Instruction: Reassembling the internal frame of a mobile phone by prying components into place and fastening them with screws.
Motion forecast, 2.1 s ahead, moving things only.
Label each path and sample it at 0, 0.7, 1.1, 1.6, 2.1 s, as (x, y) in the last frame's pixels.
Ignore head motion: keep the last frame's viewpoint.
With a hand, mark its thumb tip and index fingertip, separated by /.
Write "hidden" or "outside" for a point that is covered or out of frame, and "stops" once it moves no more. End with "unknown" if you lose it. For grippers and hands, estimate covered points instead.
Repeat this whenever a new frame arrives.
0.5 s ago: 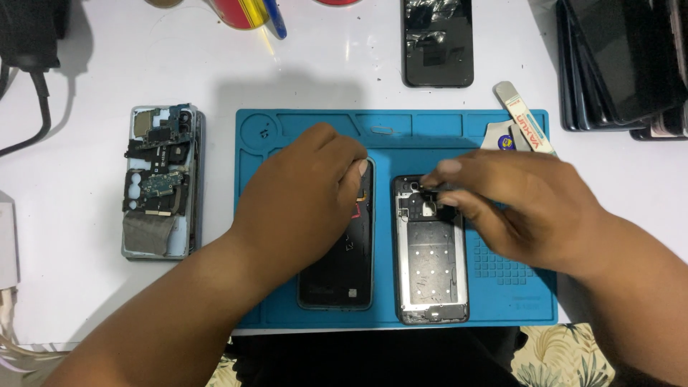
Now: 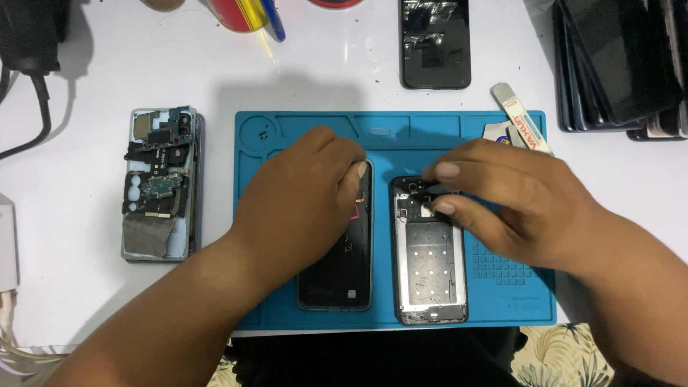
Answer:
gray precision screwdriver with red cap: (446, 190) (443, 189) (444, 188) (399, 228) (396, 228)
left hand: (357, 168)/(359, 175) (355, 171)/(358, 177) (357, 168)/(359, 162) (353, 166)/(343, 174) (353, 167)/(343, 177)
right hand: (444, 206)/(444, 173) (445, 204)/(445, 174) (445, 209)/(443, 166) (395, 245)/(408, 195) (393, 245)/(405, 201)

